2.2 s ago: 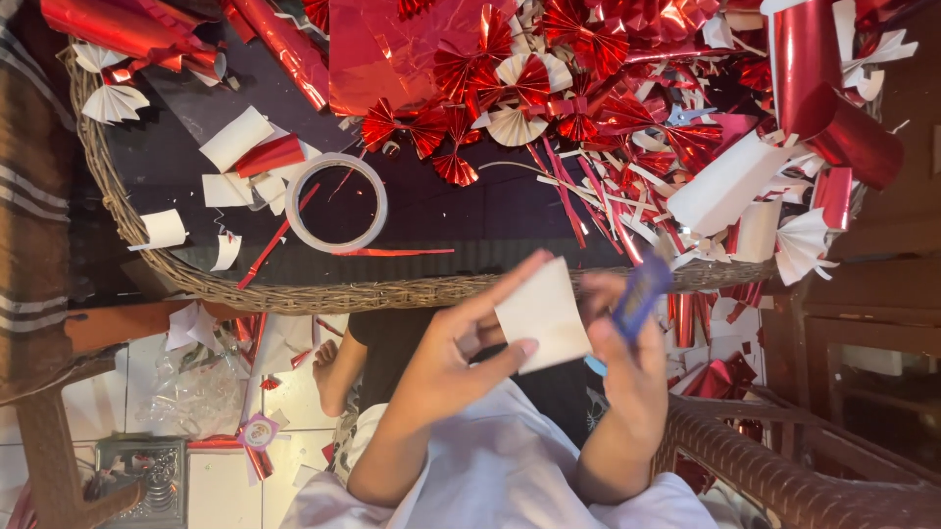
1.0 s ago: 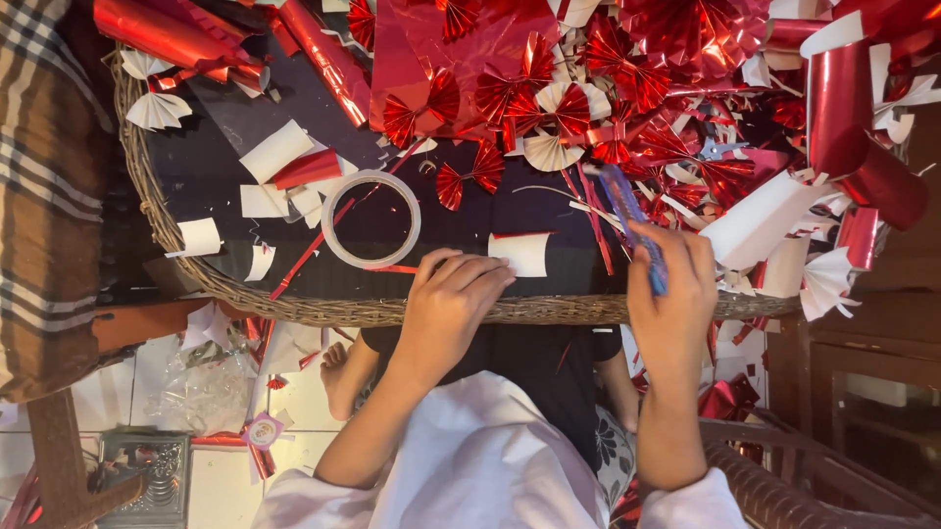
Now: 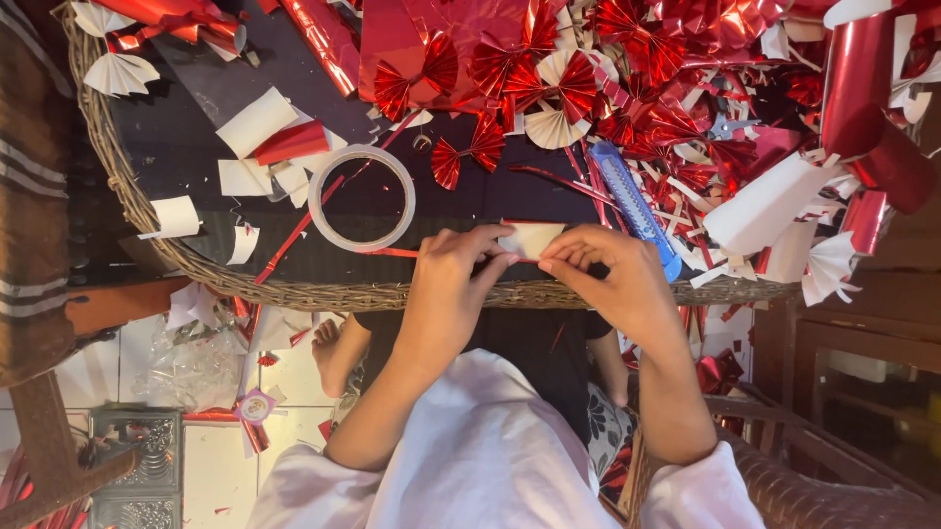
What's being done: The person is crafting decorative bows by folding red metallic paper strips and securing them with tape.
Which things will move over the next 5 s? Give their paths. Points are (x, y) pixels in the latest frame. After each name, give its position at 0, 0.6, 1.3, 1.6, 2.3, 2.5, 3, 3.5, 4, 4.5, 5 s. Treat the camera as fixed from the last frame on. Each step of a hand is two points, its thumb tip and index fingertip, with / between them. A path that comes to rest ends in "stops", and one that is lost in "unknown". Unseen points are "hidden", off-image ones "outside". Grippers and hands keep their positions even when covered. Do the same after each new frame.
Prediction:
small red metallic paper piece with white back: (531, 241) (530, 242) (526, 244) (527, 249) (532, 237) (534, 238) (575, 237) (530, 268) (528, 284) stops
left hand: (512, 261)/(514, 234) (505, 260)/(499, 235) (502, 264)/(480, 241) (503, 273)/(479, 261) (529, 293)/(525, 271) (534, 284)/(534, 284) (564, 278)/(569, 273) (531, 258)/(541, 230) (519, 270)/(530, 259) (514, 259)/(514, 257) (517, 263)/(515, 266)
right hand: (547, 267)/(543, 252) (549, 258)/(563, 249) (522, 256)/(568, 223) (559, 262)/(579, 229) (549, 262)/(552, 260) (559, 274)/(560, 270) (593, 263)/(602, 263) (552, 265)/(551, 253) (564, 269)/(552, 251) (553, 261)/(545, 256) (549, 262)/(548, 253)

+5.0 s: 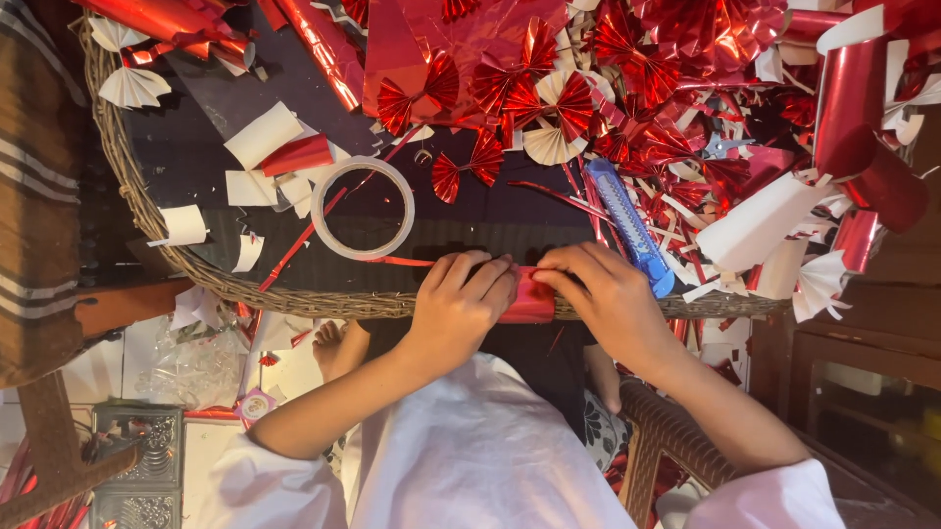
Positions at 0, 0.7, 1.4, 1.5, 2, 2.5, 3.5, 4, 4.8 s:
small red metallic paper piece with white back: (528, 295) (526, 296) (541, 306) (547, 304) (541, 255) (540, 255) (529, 295) (534, 296) (537, 300)
left hand: (512, 275)/(510, 278) (510, 281)/(519, 271) (532, 295)/(544, 293) (538, 294)/(545, 297) (524, 275)/(518, 275) (505, 277)/(508, 278) (515, 275)/(522, 271) (513, 273)/(510, 275) (525, 288)/(527, 288)
right hand: (542, 275)/(542, 266) (549, 272)/(540, 262) (559, 285)/(554, 277) (573, 281)/(562, 281) (558, 278)/(554, 277) (548, 280)/(545, 266) (550, 276)/(547, 264) (559, 284)/(553, 273) (561, 282)/(558, 278)

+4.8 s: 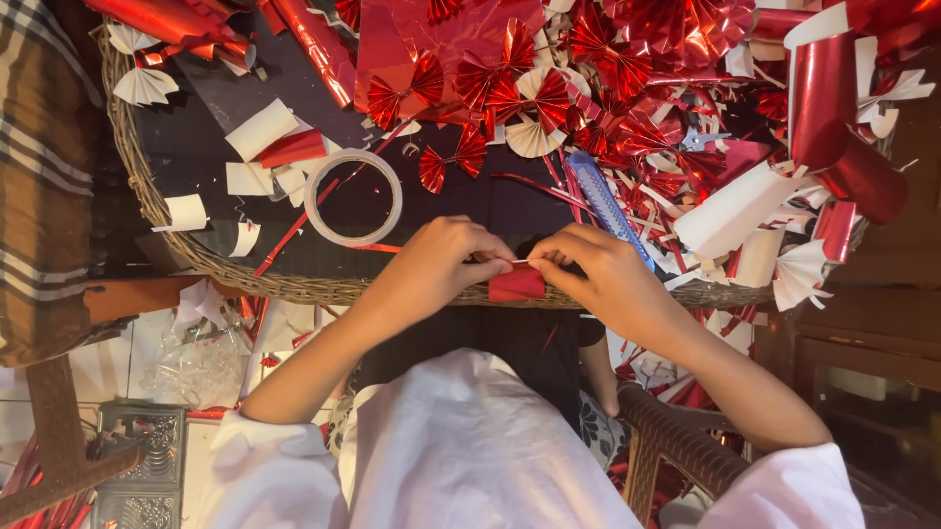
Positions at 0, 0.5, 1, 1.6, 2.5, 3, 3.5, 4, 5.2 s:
small red metallic paper piece with white back: (516, 281) (518, 251) (519, 243) (515, 243) (505, 238) (514, 279) (521, 270) (521, 270) (519, 241)
left hand: (504, 268)/(506, 269) (504, 264)/(499, 272) (494, 262)/(495, 264) (499, 257)/(503, 257) (490, 256)/(488, 253) (504, 267)/(515, 261) (507, 256)/(499, 258) (507, 247)/(503, 251) (484, 251)/(493, 252)
right hand: (539, 264)/(536, 260) (534, 269)/(536, 274) (537, 266)/(527, 260) (536, 258)/(526, 248) (521, 257)/(520, 253) (534, 275)/(530, 262) (544, 268)/(536, 265) (540, 261)/(534, 255) (535, 259)/(529, 248)

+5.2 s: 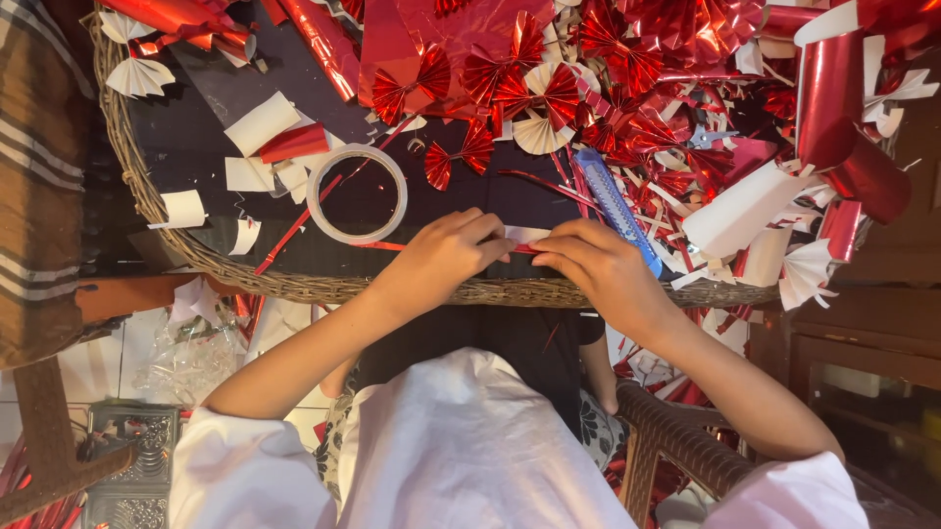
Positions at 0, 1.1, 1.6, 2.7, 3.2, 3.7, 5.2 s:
small red metallic paper piece with white back: (525, 240) (526, 265) (521, 273) (529, 257) (529, 252) (525, 245) (523, 244)
blue utility knife: (617, 213) (617, 213) (617, 213) (617, 213) (617, 213) (617, 213) (591, 278)
left hand: (488, 250)/(499, 250) (507, 259)/(496, 267) (503, 266)/(507, 268) (508, 270)/(516, 274) (508, 255)/(514, 254) (537, 292)/(517, 257) (529, 261)/(526, 229)
right hand: (541, 258)/(536, 247) (544, 267)/(542, 265) (543, 273)/(537, 260) (550, 266)/(543, 263) (546, 254)/(538, 247) (545, 269)/(542, 256) (593, 325)/(604, 289)

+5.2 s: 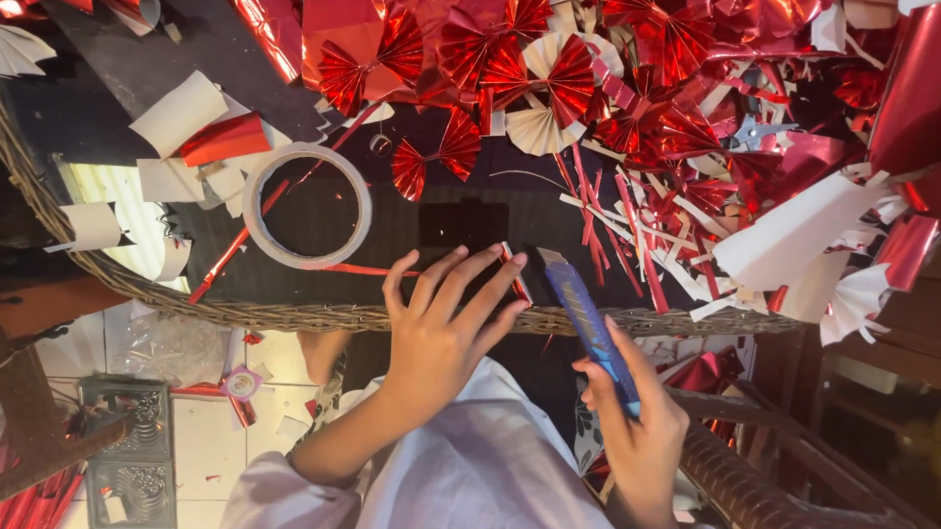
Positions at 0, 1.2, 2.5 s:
small red metallic paper piece with white back: (515, 273) (499, 270) (493, 279)
blue utility knife: (594, 335) (597, 219) (558, 328)
left hand: (521, 292)/(518, 258) (510, 291)/(508, 281) (517, 381)/(492, 263)
right hand: (594, 369)/(610, 325) (532, 283)/(619, 220) (572, 375)/(577, 320)

